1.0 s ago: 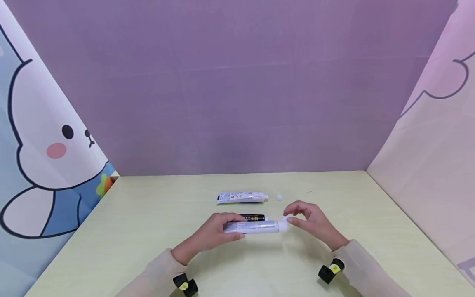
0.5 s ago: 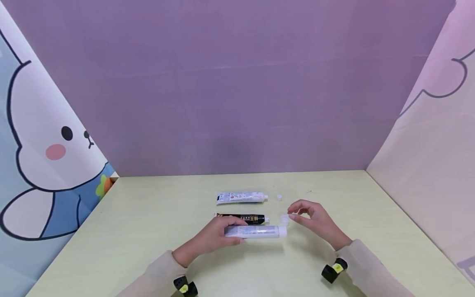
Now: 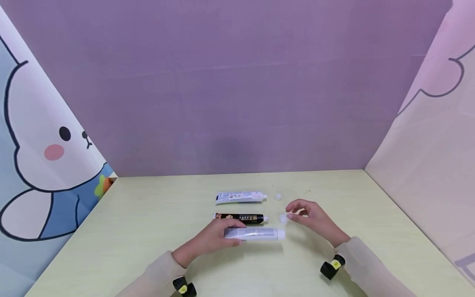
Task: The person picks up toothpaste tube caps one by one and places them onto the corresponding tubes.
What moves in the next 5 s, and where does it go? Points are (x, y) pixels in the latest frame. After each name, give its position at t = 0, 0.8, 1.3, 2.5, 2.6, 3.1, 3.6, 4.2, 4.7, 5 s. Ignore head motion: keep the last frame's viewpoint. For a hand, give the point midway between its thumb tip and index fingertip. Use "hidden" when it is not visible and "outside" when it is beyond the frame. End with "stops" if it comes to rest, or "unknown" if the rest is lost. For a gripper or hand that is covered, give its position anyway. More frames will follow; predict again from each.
white toothpaste tube: (252, 234) (251, 238) (250, 242) (250, 242) (250, 243) stops
left hand: (243, 237) (243, 242) (242, 245) (242, 245) (242, 246) (240, 248) (238, 248) (237, 247) (236, 246) (236, 242)

